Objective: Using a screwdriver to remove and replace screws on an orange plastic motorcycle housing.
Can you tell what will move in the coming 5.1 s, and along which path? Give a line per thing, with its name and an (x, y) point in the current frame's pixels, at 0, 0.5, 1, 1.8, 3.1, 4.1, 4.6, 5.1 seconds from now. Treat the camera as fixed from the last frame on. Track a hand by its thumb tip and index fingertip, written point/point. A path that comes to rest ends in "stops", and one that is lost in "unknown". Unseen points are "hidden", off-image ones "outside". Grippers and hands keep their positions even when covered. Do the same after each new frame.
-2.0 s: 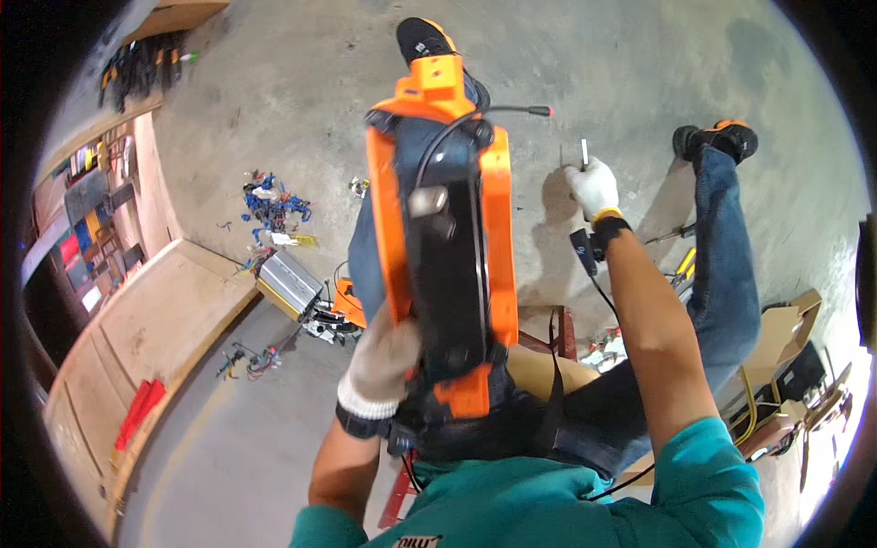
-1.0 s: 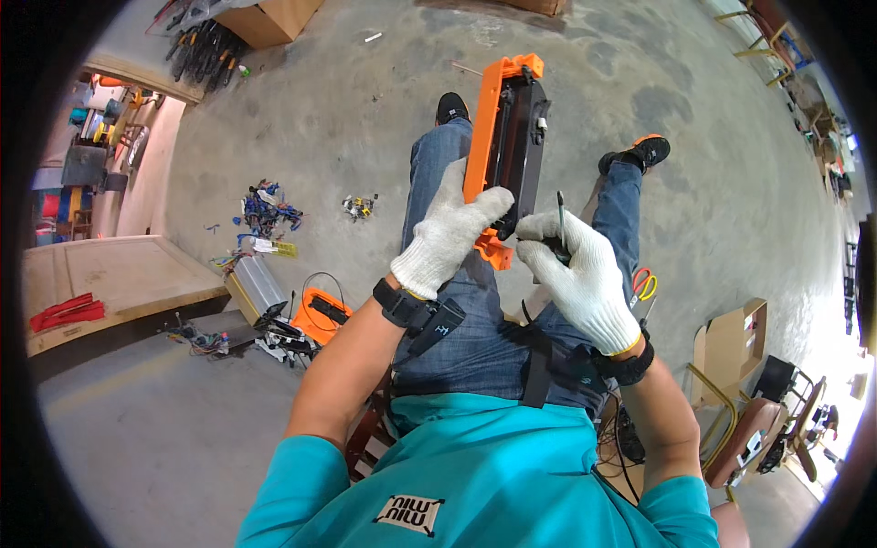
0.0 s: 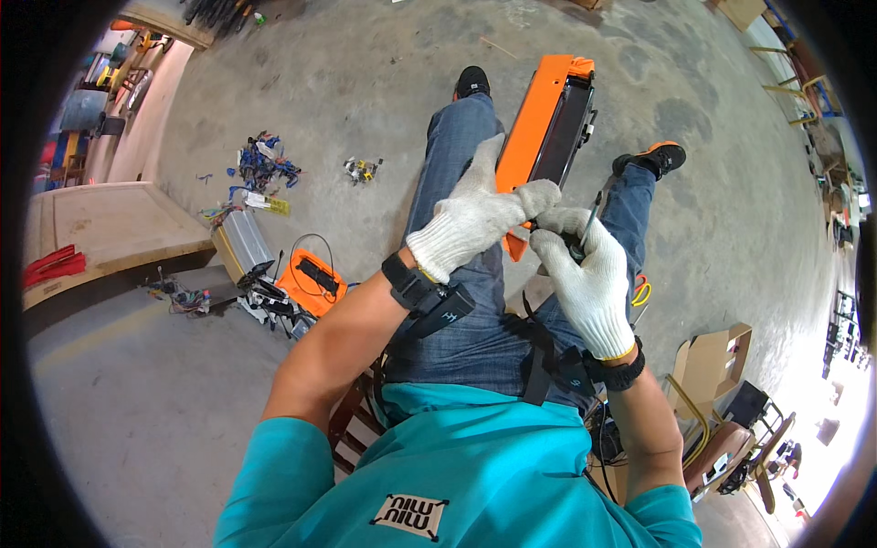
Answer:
orange and black plastic motorcycle housing: (547, 141) (550, 144) (550, 150) (550, 140) (530, 126) (526, 132) stops
green-handled screwdriver: (585, 236) (584, 231) (571, 228) (567, 211) (596, 250) (574, 258) (568, 254) (566, 253)
left hand: (555, 184)/(512, 145) (566, 191)/(524, 149) (554, 199)/(539, 157) (560, 205)/(559, 186) (538, 187)/(515, 162) (541, 190)/(519, 167) (537, 189)/(518, 165) (533, 187)/(512, 162)
right hand: (537, 237)/(541, 225) (537, 240)/(542, 228) (522, 241)/(538, 201) (507, 241)/(554, 192) (593, 282)/(599, 237) (589, 288)/(595, 253) (582, 286)/(587, 250) (584, 291)/(599, 253)

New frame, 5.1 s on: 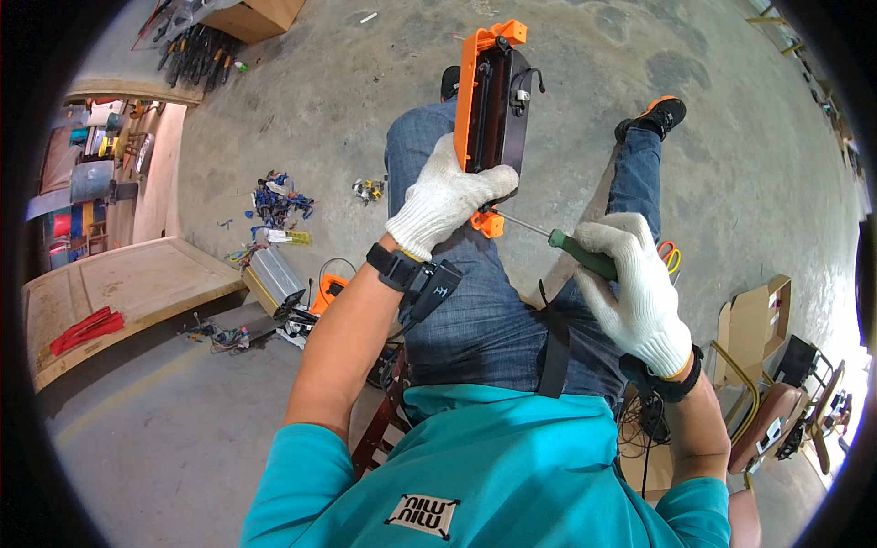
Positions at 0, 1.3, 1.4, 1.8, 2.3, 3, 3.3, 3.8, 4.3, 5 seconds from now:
orange and black plastic motorcycle housing: (492, 122) (497, 124) (496, 124) (494, 121) (495, 122) (497, 123) (498, 126) (506, 117) (522, 122) (536, 114)
green-handled screwdriver: (554, 237) (554, 236) (553, 236) (554, 234) (553, 236) (551, 241) (547, 249) (552, 241) (566, 250) (572, 241)
left hand: (515, 176)/(492, 155) (517, 183)/(486, 157) (517, 182)/(485, 158) (516, 181)/(481, 155) (517, 184)/(485, 160) (514, 182)/(486, 160) (515, 185)/(482, 160) (518, 183)/(478, 150) (528, 182)/(491, 157) (534, 175)/(489, 141)
right hand: (582, 273)/(586, 230) (581, 271)/(596, 228) (584, 267)/(596, 221) (585, 264)/(599, 222) (584, 261)/(596, 227) (578, 259)/(581, 220) (580, 289)/(551, 249) (568, 259)/(556, 238) (598, 279)/(553, 234) (590, 240)/(573, 227)

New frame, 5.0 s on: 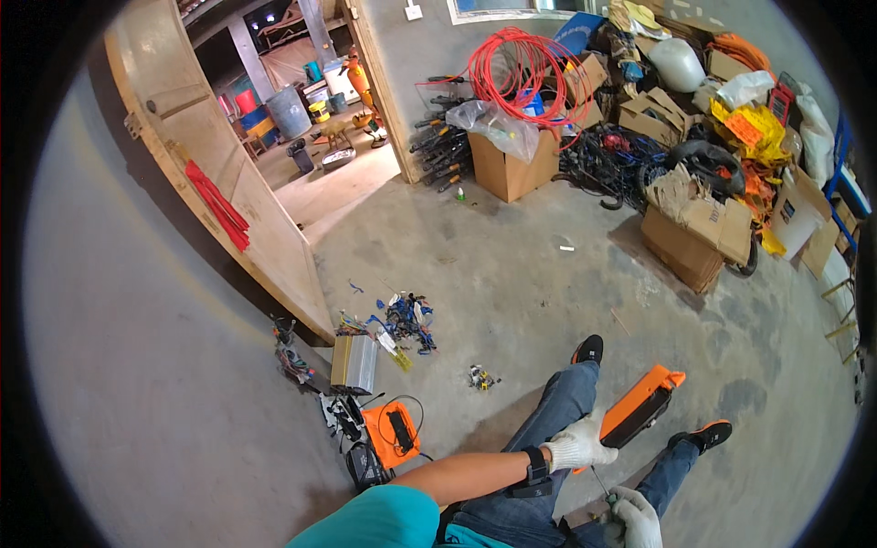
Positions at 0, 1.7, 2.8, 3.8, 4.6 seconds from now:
orange and black plastic motorcycle housing: (637, 411) (620, 408) (624, 415) (632, 420) (624, 409)
right hand: (622, 500)/(615, 490) (610, 519)/(616, 490) (608, 523)/(611, 493) (612, 511)/(609, 493) (602, 516)/(609, 491)

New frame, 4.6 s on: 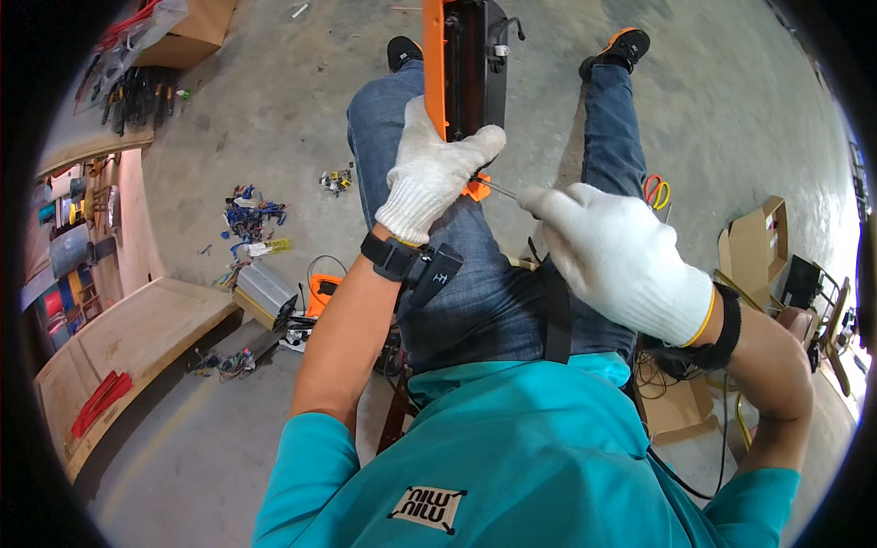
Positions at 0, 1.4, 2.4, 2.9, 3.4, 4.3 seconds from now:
orange and black plastic motorcycle housing: (466, 77) (428, 76) (441, 95) (480, 109) (526, 134) (498, 158)
green-handled screwdriver: (532, 201) (594, 130) (617, 112) (629, 131) (649, 129) (541, 25)
left hand: (502, 132)/(464, 110) (485, 132)/(485, 90) (504, 133)/(515, 107) (457, 136)/(476, 104) (278, 97)/(307, 65) (487, 118)/(508, 110)
right hand: (562, 238)/(542, 195) (573, 125)/(553, 116) (589, 109)/(565, 91) (612, 117)/(587, 106) (634, 127)/(611, 121) (544, 46)/(525, 56)

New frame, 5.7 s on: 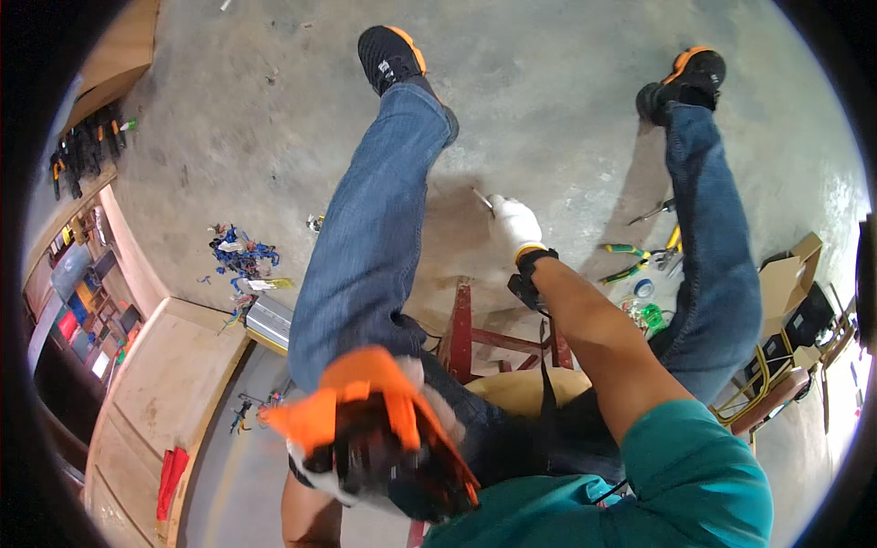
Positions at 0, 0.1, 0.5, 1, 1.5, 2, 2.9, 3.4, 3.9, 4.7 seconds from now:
orange and black plastic motorcycle housing: (381, 438) (401, 397) (489, 435) (517, 471) (535, 472) (541, 484) (540, 464) (541, 472) (547, 481) (556, 460)
green-handled screwdriver: (492, 207) (518, 185) (714, 320) (626, 498) (629, 514) (637, 508) (623, 490) (636, 491) (646, 476) (658, 446)
left hand: (399, 337)/(429, 328) (400, 345)/(430, 320) (480, 456)/(504, 366) (538, 497)/(517, 423) (562, 491)/(533, 425) (565, 504)/(565, 441) (566, 476)/(567, 417) (566, 491)/(583, 420) (573, 491)/(600, 420) (586, 469)/(570, 400)
right hand: (495, 211)/(494, 206) (513, 190)/(518, 188) (669, 326)/(669, 287) (574, 502)/(580, 493) (589, 501)/(599, 518) (589, 504)/(602, 506) (594, 489)/(603, 486) (595, 494)/(605, 485) (604, 484)/(662, 456) (600, 469)/(636, 422)

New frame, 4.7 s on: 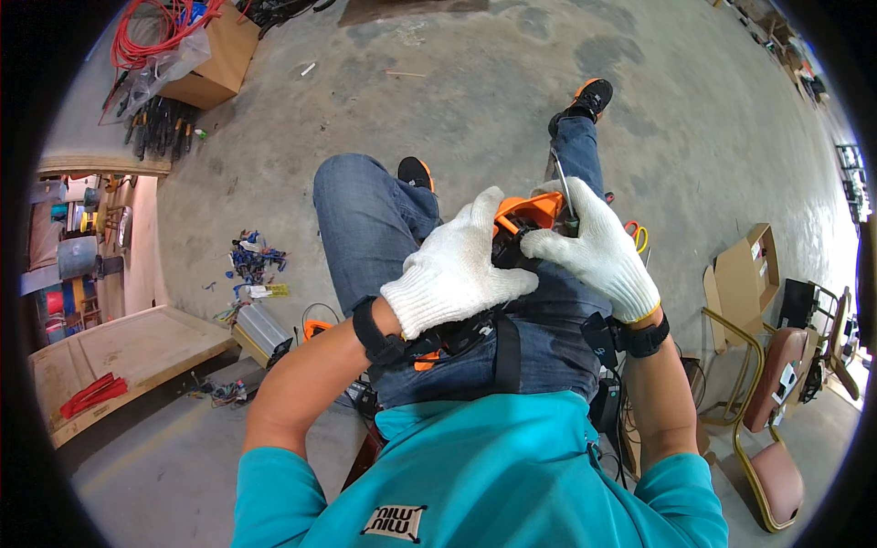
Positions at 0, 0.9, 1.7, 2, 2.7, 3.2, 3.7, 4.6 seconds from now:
orange and black plastic motorcycle housing: (491, 274) (487, 269) (522, 230) (527, 245) stops
green-handled screwdriver: (569, 212) (603, 204) (616, 251) (610, 268) (600, 267) (597, 264) (596, 262) (592, 258)
left hand: (524, 280)/(482, 194) (518, 260)/(483, 184) (550, 231)/(530, 169) (555, 246)/(545, 186) stops
right hand: (526, 243)/(540, 203) (569, 205)/(582, 168) (617, 281)/(620, 238) (615, 286)/(620, 262) (601, 289)/(608, 259) (598, 287)/(606, 255) (597, 287)/(604, 255) (598, 275)/(596, 267)

